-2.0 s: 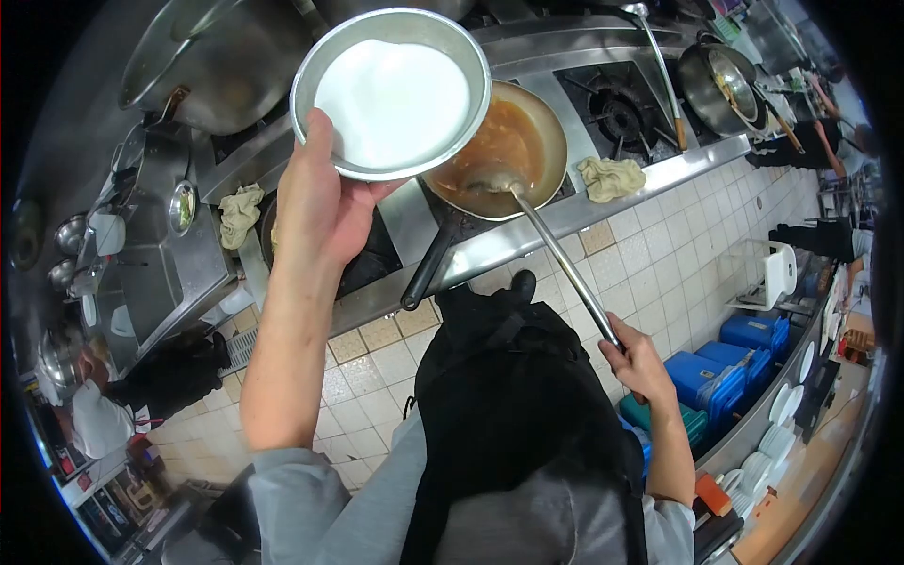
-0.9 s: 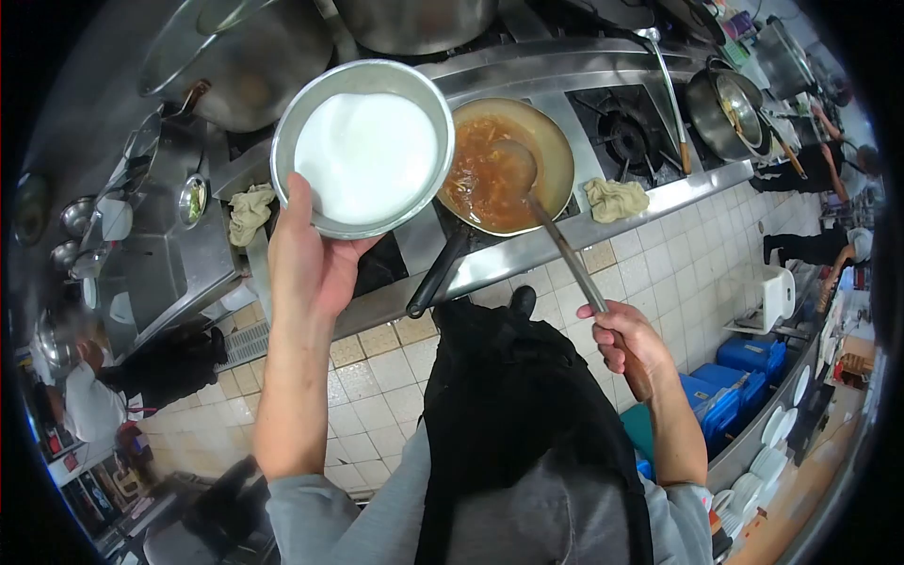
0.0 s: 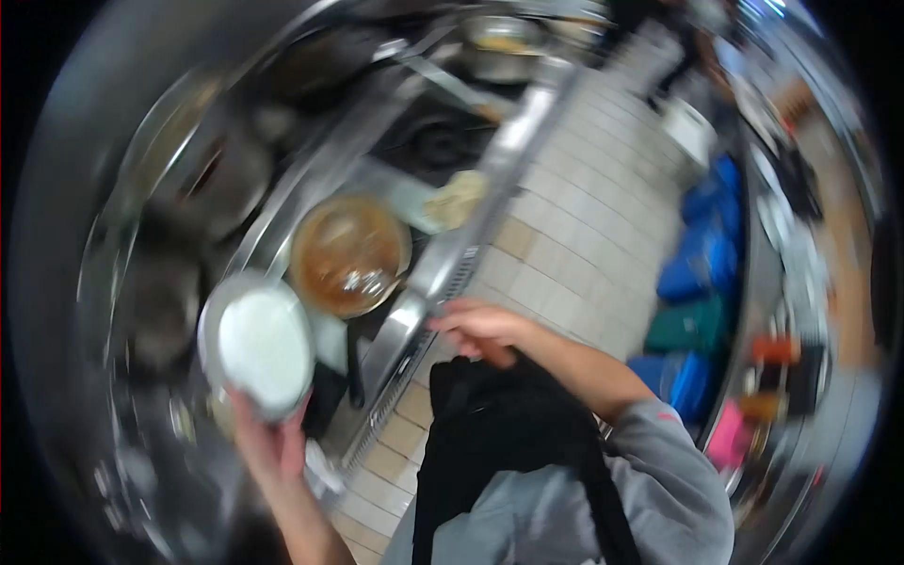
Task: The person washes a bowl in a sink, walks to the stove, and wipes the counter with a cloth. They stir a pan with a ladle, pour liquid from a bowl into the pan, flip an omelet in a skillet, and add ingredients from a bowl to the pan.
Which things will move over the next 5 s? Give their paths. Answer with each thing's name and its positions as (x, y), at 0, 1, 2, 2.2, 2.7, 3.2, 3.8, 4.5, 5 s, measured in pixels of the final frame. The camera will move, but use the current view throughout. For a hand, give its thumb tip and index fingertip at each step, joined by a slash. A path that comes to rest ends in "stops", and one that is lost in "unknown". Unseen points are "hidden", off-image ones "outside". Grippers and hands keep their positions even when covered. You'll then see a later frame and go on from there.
metal bowl of white liquid: (257, 346) (704, 417) (732, 439) stops
left hand: (229, 387)/(243, 365) (707, 406)/(688, 392) (741, 428)/(730, 423) (746, 423)/(738, 410) outside outside outside outside outside
right hand: (435, 324)/(435, 327) (636, 502)/(628, 498) outside outside outside outside outside outside outside

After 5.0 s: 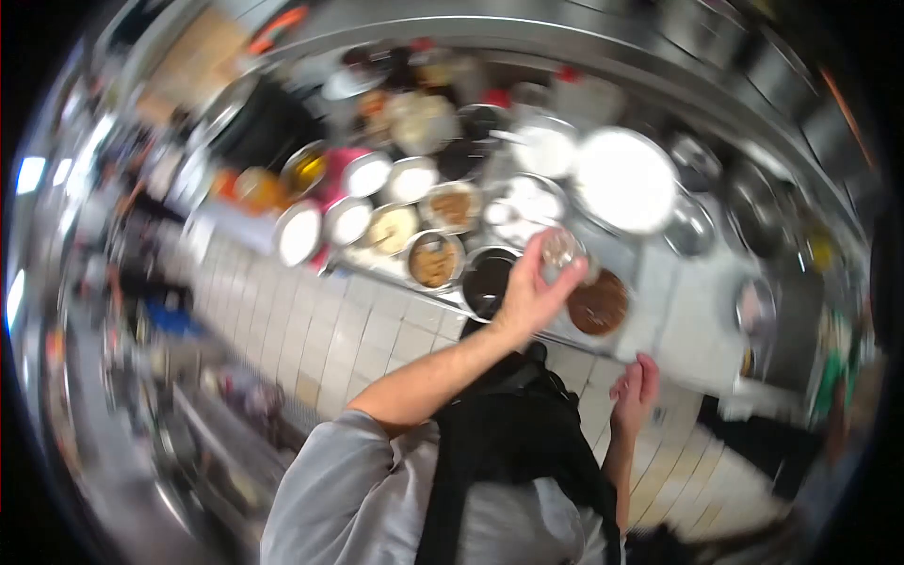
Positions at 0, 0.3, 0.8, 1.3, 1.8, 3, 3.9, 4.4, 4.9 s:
glass pepper shaker: (565, 256) (304, 382) outside outside outside (467, 364) (520, 294) hidden hidden
left hand: (571, 265)/(558, 235) (287, 386)/(293, 363) (250, 564)/outside outside outside (476, 373)/(469, 323) (519, 329)/(526, 299) (405, 513)/(404, 505) outside/(499, 564)
right hand: (633, 366)/(634, 357) (553, 345)/(548, 334) (380, 410)/(380, 402) (329, 464)/(330, 458) (332, 465)/(335, 459) (535, 408)/(536, 393) (547, 393)/(545, 383) (435, 430)/(436, 427) (373, 549)/(375, 540)

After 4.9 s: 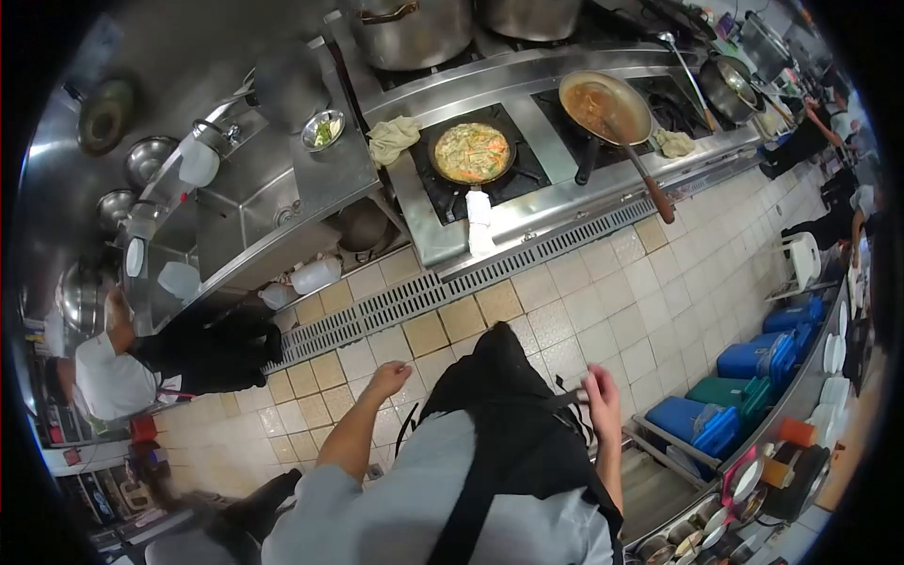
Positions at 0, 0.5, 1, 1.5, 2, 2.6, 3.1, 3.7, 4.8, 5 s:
black skillet with white wrapped handle: (472, 154) (472, 154) (469, 149) (461, 162) (435, 202) (403, 191) (372, 70) (416, 95) (443, 163) (460, 153)
vegetable omelet: (472, 153) (472, 153) (468, 150) (462, 161) (432, 196) (409, 193) (390, 22) (419, 95) (443, 165) (462, 155)
left hand: (412, 370)/(405, 368) (363, 403)/(362, 402) (405, 453)/(400, 456) (354, 420)/(347, 418) (296, 413)/(292, 409) (288, 414)/(283, 408) (279, 422)/(277, 419) (279, 430)/(279, 424) (289, 415)/(282, 404) (316, 430)/(302, 416)
right hand: (590, 376)/(588, 369) (500, 229)/(497, 229) (476, 203)/(464, 215) (461, 227)/(464, 232) (421, 293)/(427, 296) (393, 269)/(397, 270) (338, 182)/(343, 190) (381, 219)/(388, 224) (433, 260)/(436, 262) (453, 249)/(455, 252)

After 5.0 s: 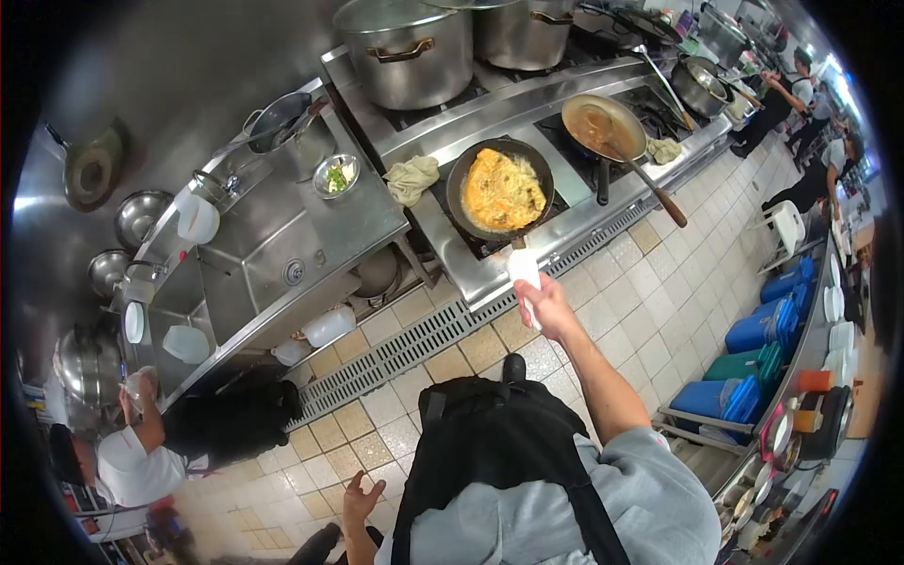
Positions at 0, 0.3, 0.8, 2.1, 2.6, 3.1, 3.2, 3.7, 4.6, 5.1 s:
long wooden chopstick: hidden hidden hidden hidden hidden hidden hidden (793, 152) (622, 208) (537, 185)
long wooden chopstick: hidden hidden hidden hidden hidden hidden hidden (793, 154) (626, 207) (576, 199)
left hand: (381, 482)/(359, 471) (398, 489)/(383, 485) (376, 485)/(362, 482) (753, 140)/(752, 134) (723, 87)/(711, 83) (714, 88)/(710, 85) (713, 84)/(709, 83) (786, 157)/(782, 158) (634, 236)/(616, 227) (551, 202)/(538, 198)
right hand: (518, 281)/(518, 284) (520, 241)/(521, 243) (501, 243)/(502, 243) (734, 332)/(727, 334) (757, 286)/(751, 291) (747, 282)/(743, 286) (750, 277)/(746, 281) (771, 218)/(763, 213) (640, 235)/(634, 245) (604, 217)/(596, 226)

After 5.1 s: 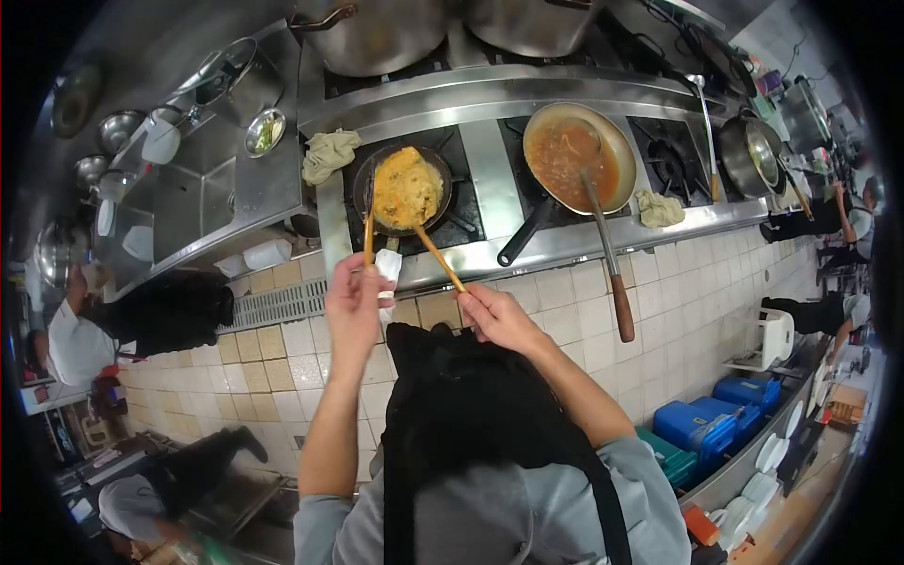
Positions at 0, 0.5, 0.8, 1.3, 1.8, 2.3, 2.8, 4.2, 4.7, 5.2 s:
long wooden chopstick: (369, 240) (360, 201) (358, 191) (353, 198) (357, 181) (368, 176) (352, 197) (353, 178) (361, 161) (357, 200)
long wooden chopstick: (441, 260) (440, 226) (442, 196) (437, 212) (425, 213) (419, 187) (423, 199) (397, 194) (416, 176) (407, 213)
left hand: (372, 271)/(367, 255) (342, 224)/(345, 212) (335, 220)/(343, 206) (329, 223)/(339, 210) (326, 209)/(339, 195) (342, 199)/(352, 190) (337, 213)/(346, 205) (328, 195)/(337, 189) (341, 184)/(347, 181) (328, 219)/(340, 206)
right hand: (462, 300)/(456, 301) (459, 260)/(456, 233) (465, 229)/(460, 211) (453, 233)/(451, 224) (451, 248)/(445, 223) (439, 223)/(435, 200) (443, 229)/(439, 209) (426, 224)/(420, 208) (438, 208)/(433, 191) (433, 237)/(428, 219)

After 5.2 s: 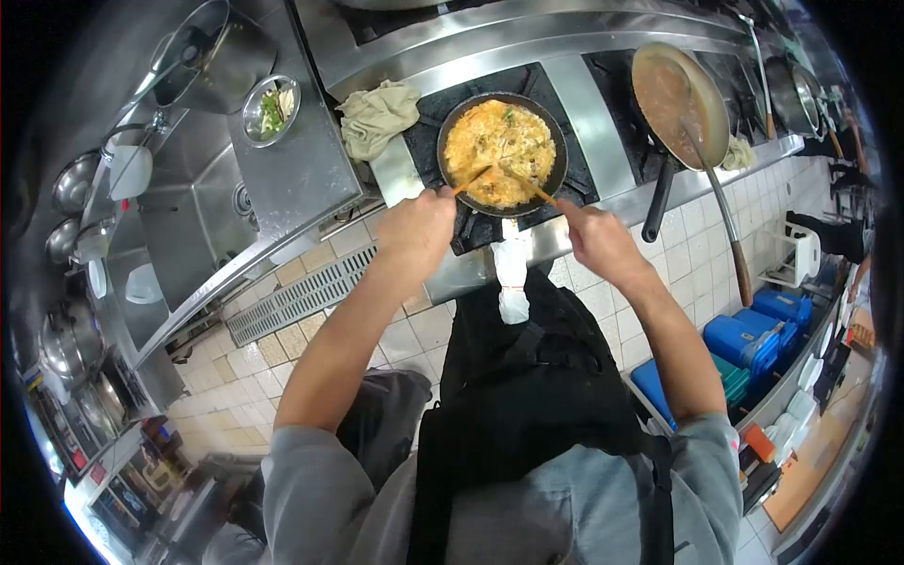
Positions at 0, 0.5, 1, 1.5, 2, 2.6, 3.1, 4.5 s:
long wooden chopstick: (468, 182) (487, 175) (429, 145) (482, 170) (475, 115) (453, 167) (469, 172) (597, 137)
long wooden chopstick: (538, 191) (557, 180) (540, 143) (561, 181) (547, 138) (533, 177) (556, 194) (602, 138)
left hand: (432, 216)/(441, 192) (462, 201)/(468, 188) (412, 173)/(412, 169) (441, 199)/(447, 187) (441, 146)/(443, 144) (420, 194)/(425, 184) (446, 209)/(446, 187) (605, 164)/(593, 155)
right hand: (581, 220)/(570, 197) (599, 213)/(586, 191) (573, 177)/(558, 154) (597, 218)/(584, 200) (584, 180)/(573, 164) (579, 213)/(567, 190) (600, 241)/(590, 218) (756, 278)/(737, 265)

